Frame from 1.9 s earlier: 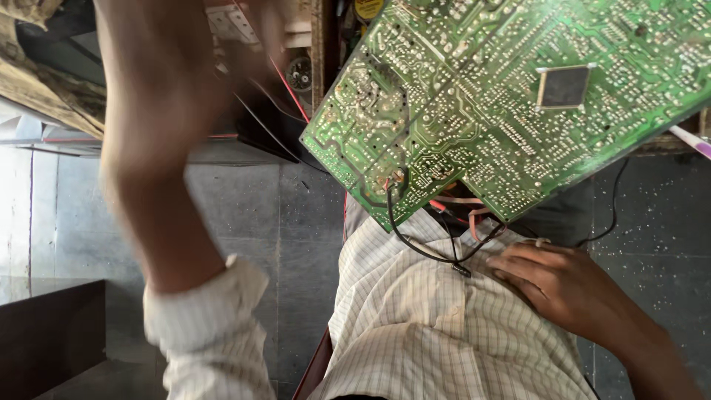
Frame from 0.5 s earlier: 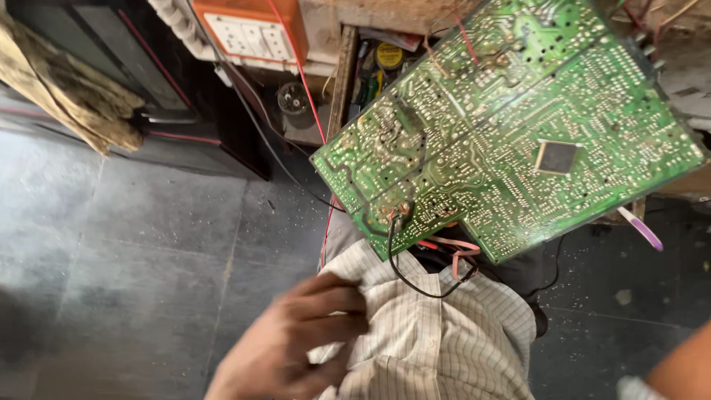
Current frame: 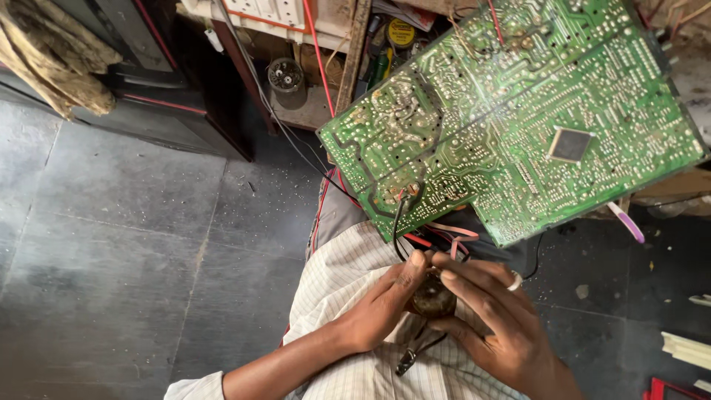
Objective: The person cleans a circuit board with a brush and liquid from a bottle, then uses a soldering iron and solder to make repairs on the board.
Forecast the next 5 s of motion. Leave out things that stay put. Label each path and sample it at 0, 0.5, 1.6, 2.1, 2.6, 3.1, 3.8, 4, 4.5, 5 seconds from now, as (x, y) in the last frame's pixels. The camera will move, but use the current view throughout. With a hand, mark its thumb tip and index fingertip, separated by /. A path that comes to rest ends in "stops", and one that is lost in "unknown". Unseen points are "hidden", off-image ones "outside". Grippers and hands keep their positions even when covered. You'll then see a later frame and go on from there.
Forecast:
small round yellow flux tin: (431, 296) (442, 277) (425, 265) (428, 268) (432, 269) (419, 272) stops
soldering iron: (416, 348) (431, 325) (493, 306) (505, 291) (519, 268) (495, 245) (491, 243) (493, 243) (494, 244) (500, 246)
left hand: (419, 258)/(453, 264) (422, 260)/(466, 262) (401, 231)/(450, 251) (403, 230)/(452, 250) (416, 241)/(454, 260) (413, 234)/(449, 261) (414, 234)/(447, 265) stops
right hand: (439, 322)/(455, 276) (452, 315)/(458, 298) (477, 294)/(480, 277) (501, 292)/(497, 276) (505, 271)/(519, 260) (494, 257)/(488, 252) (500, 264)/(475, 251) (501, 264)/(479, 254) (487, 250)/(495, 240) (499, 251)/(510, 241)

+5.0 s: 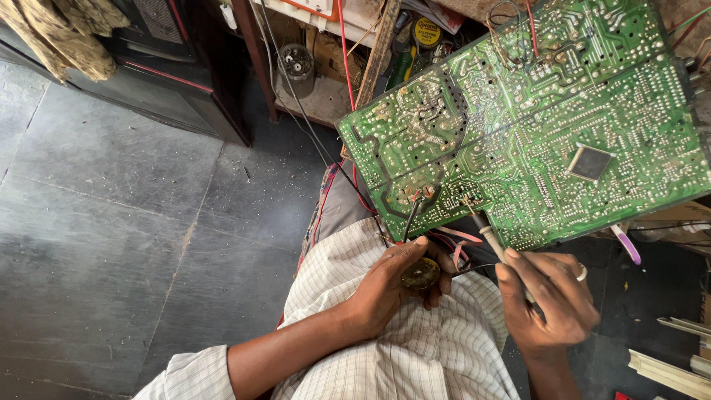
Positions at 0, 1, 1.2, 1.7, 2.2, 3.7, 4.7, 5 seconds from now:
right hand: (500, 260)/(513, 252) (506, 262)/(520, 254) (496, 260)/(509, 252) (498, 260)/(510, 253) (491, 268)/(491, 263) (501, 266)/(509, 261) (486, 278)/(480, 275) (493, 275)/(495, 273)

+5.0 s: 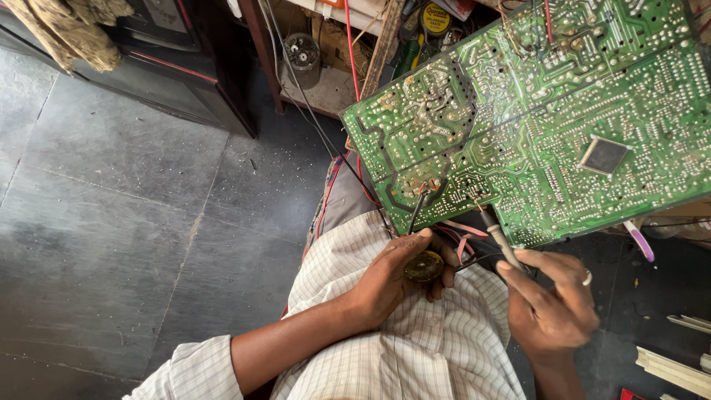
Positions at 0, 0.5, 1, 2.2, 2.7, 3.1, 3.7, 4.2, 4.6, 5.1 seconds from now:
soldering iron: (509, 254) (508, 251) (498, 250) (511, 249) (524, 245) (526, 243) (521, 242) (518, 241) (514, 240) (510, 246)
right hand: (499, 270)/(501, 268) (502, 262)/(497, 260) (499, 267)/(486, 263) (519, 258)/(525, 246) (526, 252)/(536, 242) (530, 252)/(540, 241) (523, 252)/(535, 242) (513, 251)/(514, 243) (509, 251)/(505, 242) (511, 267)/(501, 250)

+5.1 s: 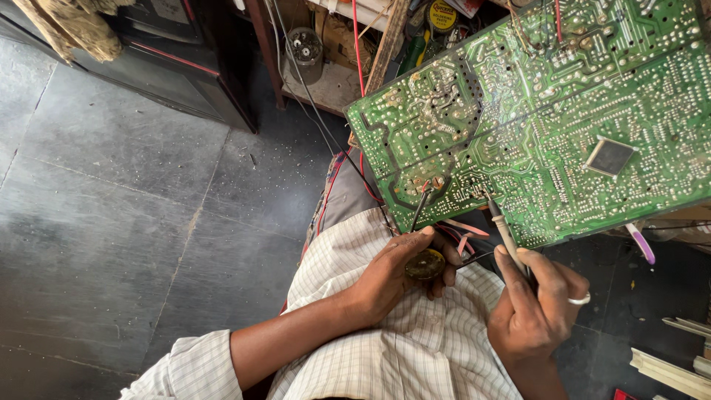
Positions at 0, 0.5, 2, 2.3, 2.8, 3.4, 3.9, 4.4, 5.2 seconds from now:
soldering iron: (511, 246) (520, 243) (514, 247) (509, 245) (513, 244) (510, 239) (503, 253) (493, 252) (501, 254)
right hand: (511, 267)/(502, 250) (528, 259)/(532, 240) (518, 265)/(528, 247) (516, 258)/(525, 243) (518, 257)/(529, 238) (513, 249)/(523, 234) (512, 268)/(520, 248) (500, 268)/(506, 251) (520, 263)/(509, 248)

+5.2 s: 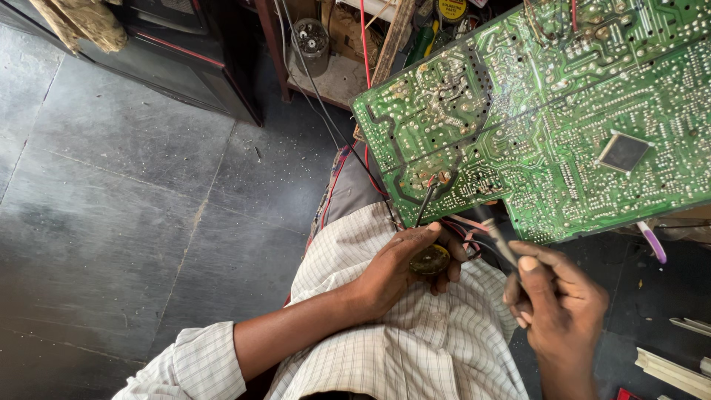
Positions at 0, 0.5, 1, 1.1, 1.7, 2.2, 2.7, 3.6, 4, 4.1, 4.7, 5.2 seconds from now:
soldering iron: (507, 251) (500, 250) (492, 250) (485, 252) (474, 252) (486, 252) (479, 246) (478, 250) (494, 248) (499, 248) (496, 254) (482, 257)
right hand: (526, 261)/(515, 245) (507, 265)/(519, 252) (490, 269)/(495, 269) (486, 271)/(493, 273) (479, 274)/(481, 277) (478, 276)/(478, 276) (474, 268)/(482, 276) (480, 267)/(485, 272) (488, 267)/(492, 268) (493, 266)/(497, 269) (487, 272)/(487, 271) (478, 274)/(482, 278)

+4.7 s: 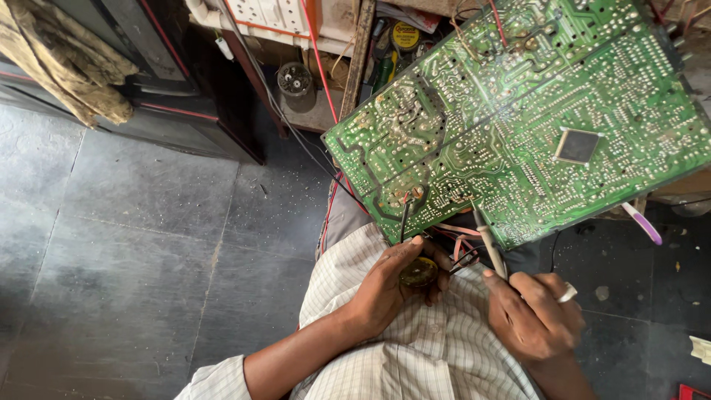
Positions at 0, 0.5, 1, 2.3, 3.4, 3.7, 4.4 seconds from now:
small round yellow flux tin: (418, 273) (414, 273) (411, 273) outside outside outside outside
soldering iron: (494, 257) (482, 261) (481, 252) hidden outside outside (625, 263)
left hand: (416, 237)/(445, 267) (413, 236)/(442, 267) (406, 240)/(433, 266) outside outside outside outside
right hand: (489, 276)/(488, 276) (481, 279)/(486, 282) (473, 283)/(475, 279) (668, 223)/(672, 222) outside outside (651, 266)/(636, 280)

